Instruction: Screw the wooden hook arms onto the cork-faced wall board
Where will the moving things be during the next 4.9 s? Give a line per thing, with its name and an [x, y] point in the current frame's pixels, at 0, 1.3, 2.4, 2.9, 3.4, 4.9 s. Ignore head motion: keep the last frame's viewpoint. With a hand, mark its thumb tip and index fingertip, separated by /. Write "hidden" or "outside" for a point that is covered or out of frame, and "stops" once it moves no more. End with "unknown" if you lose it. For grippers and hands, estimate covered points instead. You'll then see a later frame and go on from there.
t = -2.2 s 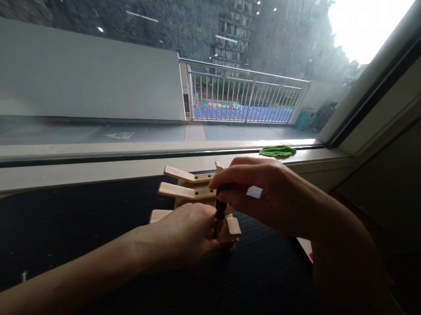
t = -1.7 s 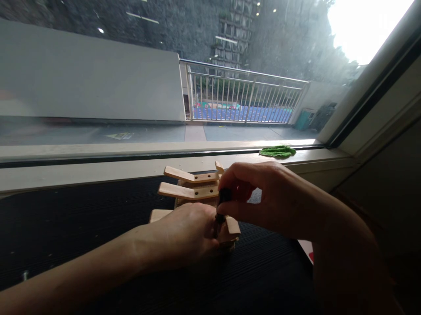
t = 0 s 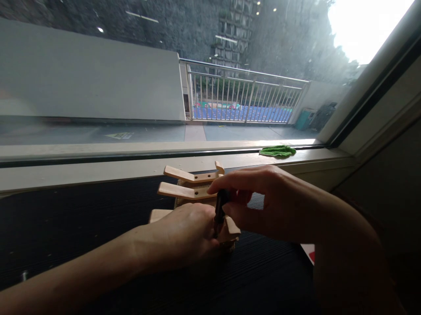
left hand: [233, 239]/[219, 246] [230, 237]/[214, 243] [230, 238]/[218, 246] [230, 236]/[224, 238] [231, 236]/[217, 243] [230, 238]/[215, 247]
right hand: [231, 208]/[206, 199] [229, 208]/[206, 199] [229, 207]/[207, 199] [221, 209]/[212, 198] [219, 207]/[226, 203] [222, 205]/[225, 206]

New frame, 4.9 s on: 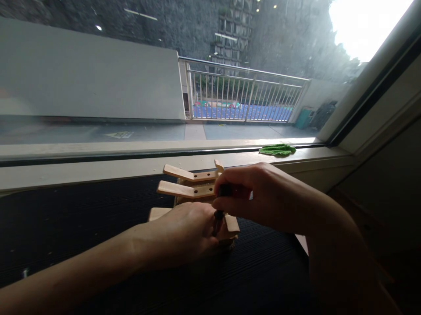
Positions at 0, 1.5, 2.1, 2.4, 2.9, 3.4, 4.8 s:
small black-handled screwdriver: [220, 210] [223, 206] [220, 210] [224, 206] [223, 208] [225, 208] [229, 209]
right hand: [220, 203]/[223, 204] [228, 203]/[214, 192] [221, 209]/[219, 202] [232, 202]/[220, 196] [230, 209]/[214, 195] [225, 206]/[234, 200] [232, 211]/[231, 205]

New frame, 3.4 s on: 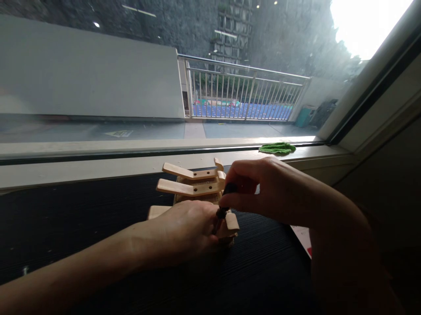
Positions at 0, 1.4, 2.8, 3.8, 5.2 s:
right hand: [225, 204]/[234, 198] [232, 209]/[231, 203] [222, 201]/[225, 198] [222, 205]/[218, 193] [219, 200]/[232, 198]

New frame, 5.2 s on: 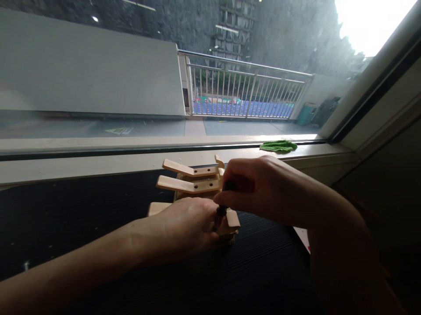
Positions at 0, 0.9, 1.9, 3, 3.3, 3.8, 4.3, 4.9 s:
small black-handled screwdriver: [223, 206] [225, 202] [223, 202] [207, 204] [208, 202] [235, 212] [230, 214] [219, 202]
left hand: [227, 231]/[215, 240] [229, 232]/[219, 238] [197, 245]/[212, 239] [194, 239]/[206, 247] [193, 241]/[207, 246] [201, 238]/[213, 240] [204, 236]/[218, 236] [199, 236]/[211, 237]
right hand: [220, 197]/[233, 195] [226, 196]/[228, 192] [232, 197]/[220, 194] [214, 204]/[203, 212] [214, 202]/[205, 209] [238, 224]/[230, 224] [230, 224]/[223, 226] [201, 227]/[207, 231]

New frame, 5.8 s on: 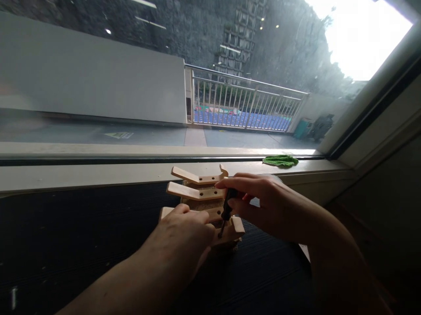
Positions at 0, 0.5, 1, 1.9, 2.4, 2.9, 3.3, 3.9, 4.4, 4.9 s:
small black-handled screwdriver: [228, 209] [226, 209] [230, 210] [230, 209] [231, 213] [232, 211] [231, 213] [233, 214] stops
left hand: [216, 235]/[217, 244] [208, 240]/[214, 247] [211, 242]/[217, 247] [208, 242]/[213, 247] [210, 243]/[215, 249] [208, 245]/[215, 246] [209, 243]/[216, 248] stops
right hand: [237, 203]/[215, 192] [225, 201]/[216, 193] [235, 203]/[229, 197] [237, 201]/[224, 199] [233, 207]/[234, 205] [240, 210]/[224, 200] [237, 207]/[226, 202] [235, 206]/[228, 203] [237, 212]/[236, 209] [238, 212]/[240, 208]

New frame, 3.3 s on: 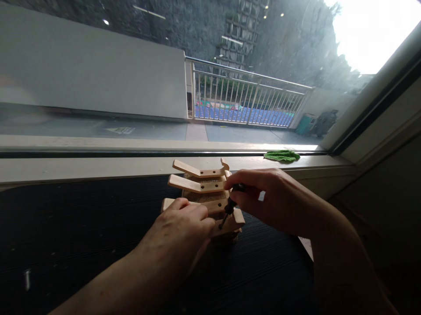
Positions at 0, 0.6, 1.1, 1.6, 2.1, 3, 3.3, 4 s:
right hand: [238, 198]/[226, 194] [235, 197]/[228, 195] [237, 203]/[236, 200] [238, 203]/[240, 199] [241, 200]/[239, 197] [247, 207]/[230, 192] [239, 201]/[244, 198] [239, 207]/[235, 197]

